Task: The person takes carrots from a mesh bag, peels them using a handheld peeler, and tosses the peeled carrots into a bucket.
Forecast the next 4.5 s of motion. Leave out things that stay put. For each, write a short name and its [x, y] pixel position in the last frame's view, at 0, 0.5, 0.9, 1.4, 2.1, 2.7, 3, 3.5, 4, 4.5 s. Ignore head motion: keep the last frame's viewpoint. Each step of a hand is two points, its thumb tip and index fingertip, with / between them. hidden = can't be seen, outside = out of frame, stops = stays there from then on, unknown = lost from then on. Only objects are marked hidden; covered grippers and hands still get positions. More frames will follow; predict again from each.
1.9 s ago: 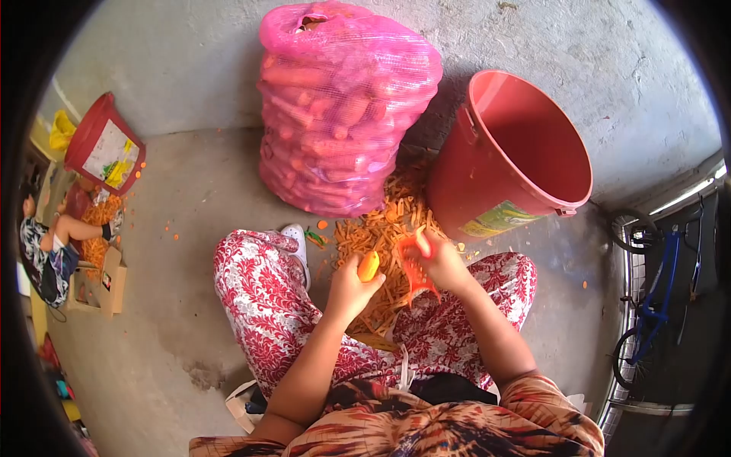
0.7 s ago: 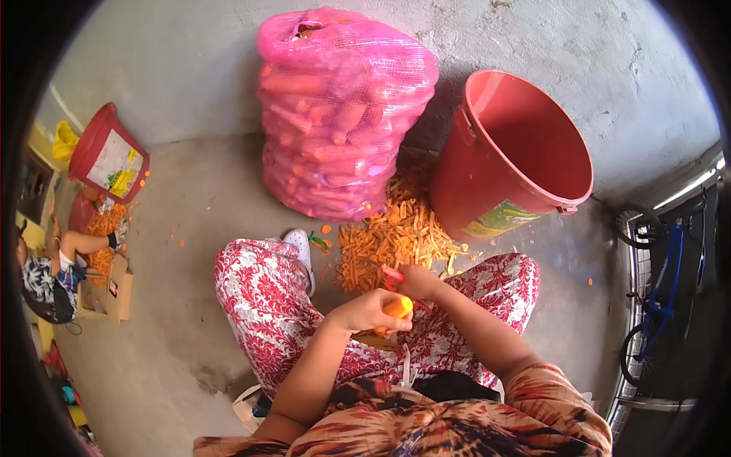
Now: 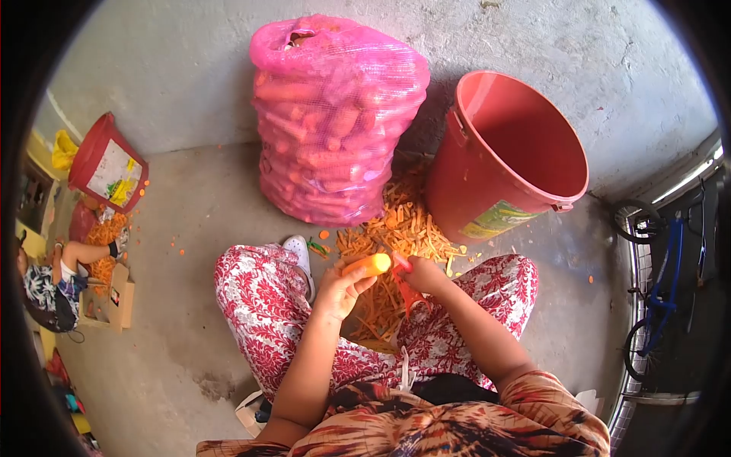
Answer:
small peeled carrot: [368, 266] [357, 258] [359, 261] [360, 258] [361, 260] [363, 262] [365, 263] [367, 265] [383, 266] [576, 119]
orange plastic peeler: [408, 292] [402, 298] [400, 302] [400, 302] [400, 307] [401, 309] [400, 308] [399, 307] [400, 315] [400, 315]
red-handled knife: [397, 258] [389, 264] [385, 267] [386, 268] [387, 272] [389, 273] [387, 272] [388, 272] [387, 290] [378, 291]
left hand: [362, 268]/[362, 257] [357, 262]/[357, 248] [362, 265]/[358, 252] [364, 263]/[357, 250] [369, 266]/[360, 252] [369, 267]/[362, 253] [371, 268]/[364, 256] [372, 270]/[366, 257] [387, 272]/[386, 256] [567, 132]/[574, 87]
right hand: [401, 273]/[408, 270] [395, 282]/[400, 274] [392, 286]/[397, 278] [390, 288]/[396, 280] [389, 291]/[392, 286] [388, 297]/[391, 295] [390, 294]/[394, 291] [390, 296]/[391, 296] [391, 303]/[395, 302] [394, 302]/[395, 300]

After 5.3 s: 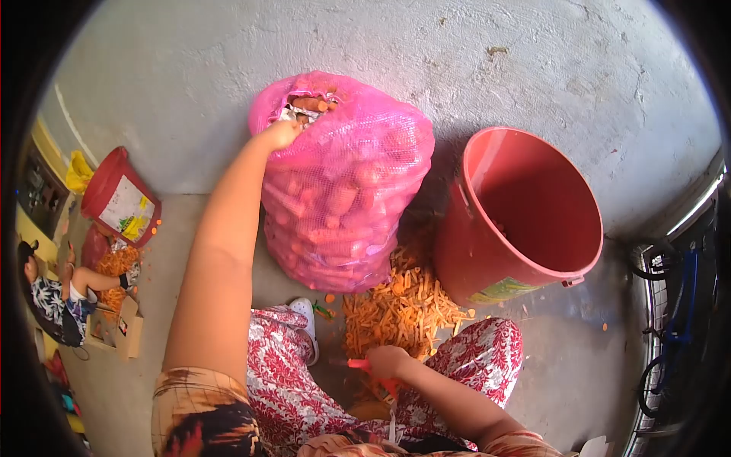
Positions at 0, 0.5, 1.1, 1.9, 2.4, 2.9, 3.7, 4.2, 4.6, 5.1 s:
large carrot: hidden hidden [287, 102] [315, 356] [423, 366] [368, 351] [339, 331] [318, 338] [315, 341] [309, 336]
orange plastic peeler: [388, 385] [387, 383] [389, 382] [403, 378] [408, 364] [417, 341] [402, 347] [362, 381] [359, 371] [351, 363]
red-handled knife: [352, 363] [354, 366] [356, 364] [380, 356] [411, 342] [461, 315] [423, 317] [364, 344] [360, 334] [351, 330]
left hand: [300, 131]/[298, 131] [296, 158]/[294, 156] [276, 117]/[267, 86] [269, 368]/[259, 311] [413, 352]/[448, 352] [353, 330]/[377, 334] [345, 334]/[343, 320] [339, 346]/[313, 323] [335, 350]/[309, 326] [323, 344]/[301, 322]
right hand: [373, 369]/[376, 366] [376, 375]/[374, 370] [374, 371]/[378, 367] [393, 370]/[391, 367] [408, 361]/[410, 357] [434, 315]/[431, 321] [406, 332]/[403, 325] [364, 365]/[370, 362] [364, 356]/[365, 352] [355, 349]/[361, 338]

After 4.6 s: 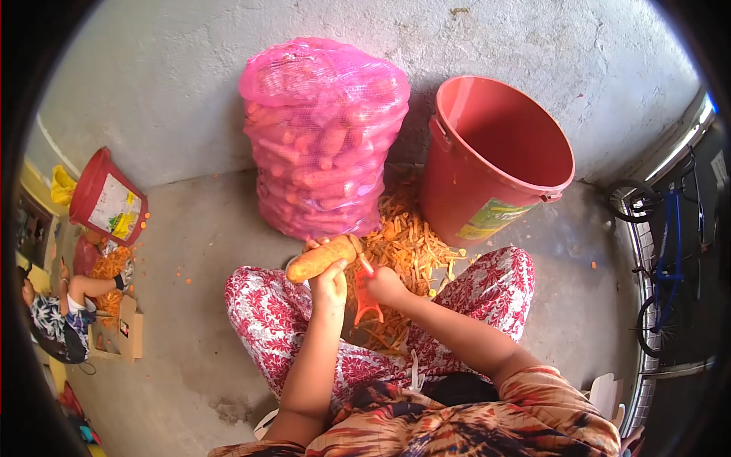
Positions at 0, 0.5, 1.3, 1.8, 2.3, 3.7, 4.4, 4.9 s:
large carrot: [323, 258] [316, 261] [334, 255] [359, 276] [380, 271] [371, 282] [365, 275] [373, 277]
orange plastic peeler: [365, 297] [356, 298] [397, 250] [364, 251] [416, 189] [385, 239] [377, 255] [394, 212]
red-handled knife: [362, 259] [351, 266] [410, 221] [384, 217] [434, 158] [412, 220] [410, 217] [420, 188]
left hand: [343, 264]/[316, 245] [330, 265]/[306, 248] [316, 243]/[339, 242] [350, 247]/[367, 246] [362, 262]/[390, 269] [360, 258]/[387, 263] [358, 250]/[380, 248] [356, 257]/[385, 266]
right hand: [369, 280]/[369, 278] [357, 282]/[361, 273] [396, 234]/[394, 238] [366, 230]/[378, 225] [427, 171]/[436, 172] [397, 223]/[401, 218] [382, 232]/[385, 229] [403, 198]/[407, 194]

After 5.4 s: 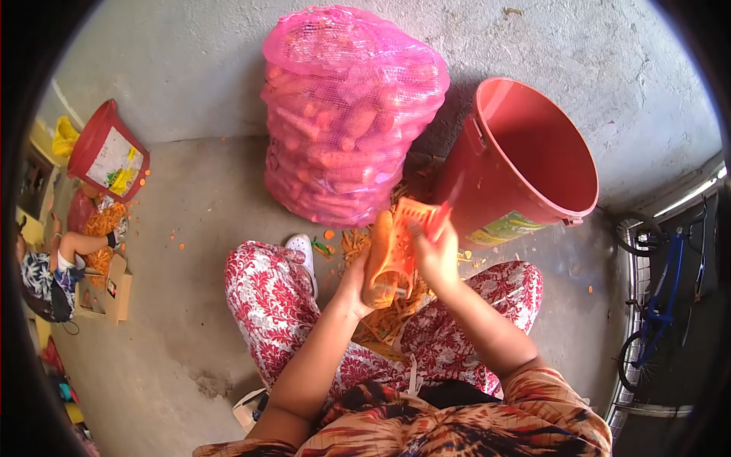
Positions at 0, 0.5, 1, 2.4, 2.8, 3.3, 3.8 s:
large carrot: [379, 257] [397, 279] [389, 287] [401, 283] [395, 279] [390, 278] [389, 275]
orange plastic peeler: [403, 242] [446, 195] [414, 236] [441, 209] [438, 227] [402, 273] [449, 203]
red-handled knife: [445, 208] [477, 177] [457, 211] [471, 193] [481, 204] [436, 243] [489, 181]
left hand: [368, 244]/[391, 247] [383, 263]/[408, 275] [378, 253]/[409, 266] [388, 267]/[413, 273] [388, 258]/[416, 268] [379, 254]/[407, 255] [375, 255]/[405, 267]
right hand: [411, 221]/[415, 216] [455, 181]/[459, 185] [422, 219]/[428, 217] [451, 197]/[456, 196] [446, 211]/[445, 210] [410, 248]/[414, 246] [459, 188]/[459, 189]

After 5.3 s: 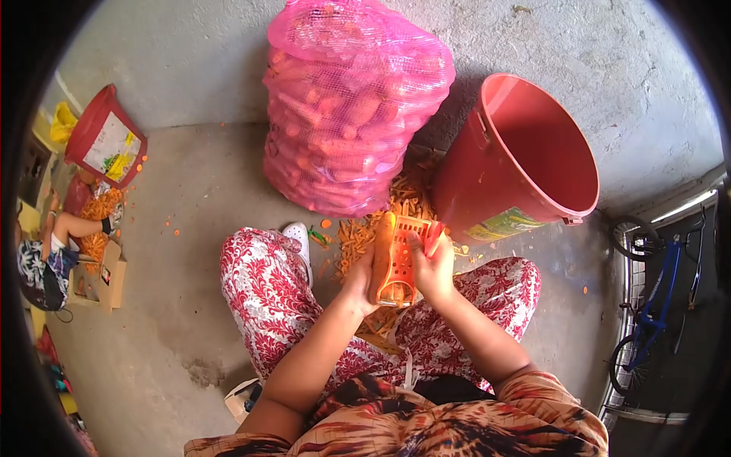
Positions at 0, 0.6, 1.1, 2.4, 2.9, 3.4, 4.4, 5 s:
large carrot: [383, 257] [391, 260] [389, 266] [396, 269] [386, 255] [387, 251] [389, 261] [390, 263]
orange plastic peeler: [402, 258] [448, 198] [405, 255] [458, 192] [413, 256] [407, 260] [437, 215] [448, 212]
red-handled knife: [435, 233] [485, 185] [440, 231] [492, 182] [454, 239] [448, 249] [481, 198] [494, 194]
left hand: [371, 241]/[396, 241] [375, 245]/[402, 252] [378, 244]/[408, 249] [384, 248]/[409, 262] [372, 243]/[401, 245] [373, 248]/[399, 249] [373, 244]/[400, 254] [378, 247]/[402, 256]
right hand: [412, 235]/[413, 232] [457, 185]/[458, 187] [423, 229]/[427, 227] [474, 176]/[476, 179] [425, 236]/[426, 232] [418, 240]/[423, 234] [446, 201]/[449, 204] [461, 196]/[457, 200]

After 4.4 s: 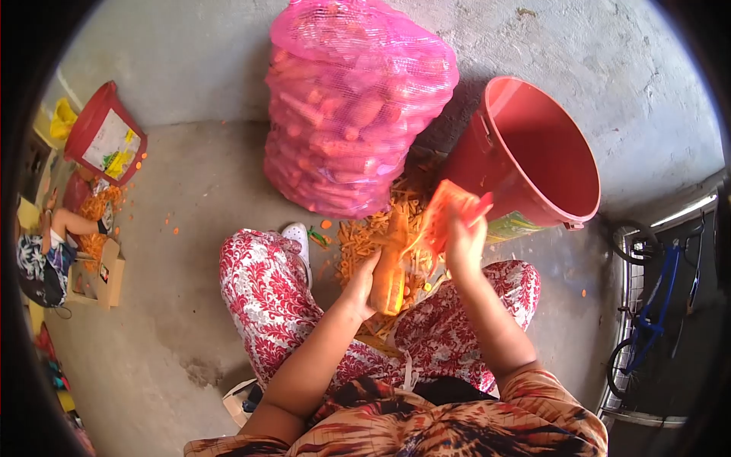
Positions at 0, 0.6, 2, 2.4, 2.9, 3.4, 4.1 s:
large carrot: [391, 265] [391, 267] [395, 264] [393, 263] [386, 270] [403, 279] [387, 263]
orange plastic peeler: [440, 219] [451, 217] [428, 237] [472, 218] [403, 265] [453, 196] [407, 269]
red-handled knife: [484, 203] [497, 199] [483, 216] [518, 213] [447, 236] [485, 184] [446, 247]
left hand: [375, 248]/[401, 258] [380, 251]/[404, 260] [375, 250]/[403, 256] [376, 253]/[406, 260] [375, 251]/[399, 249] [390, 263]/[412, 274] [376, 249]/[404, 251]
right hand: [449, 205]/[451, 208] [464, 201]/[460, 205] [445, 214]/[444, 217] [490, 204]/[487, 205] [416, 237]/[415, 235] [468, 184]/[471, 189] [415, 249]/[419, 246]

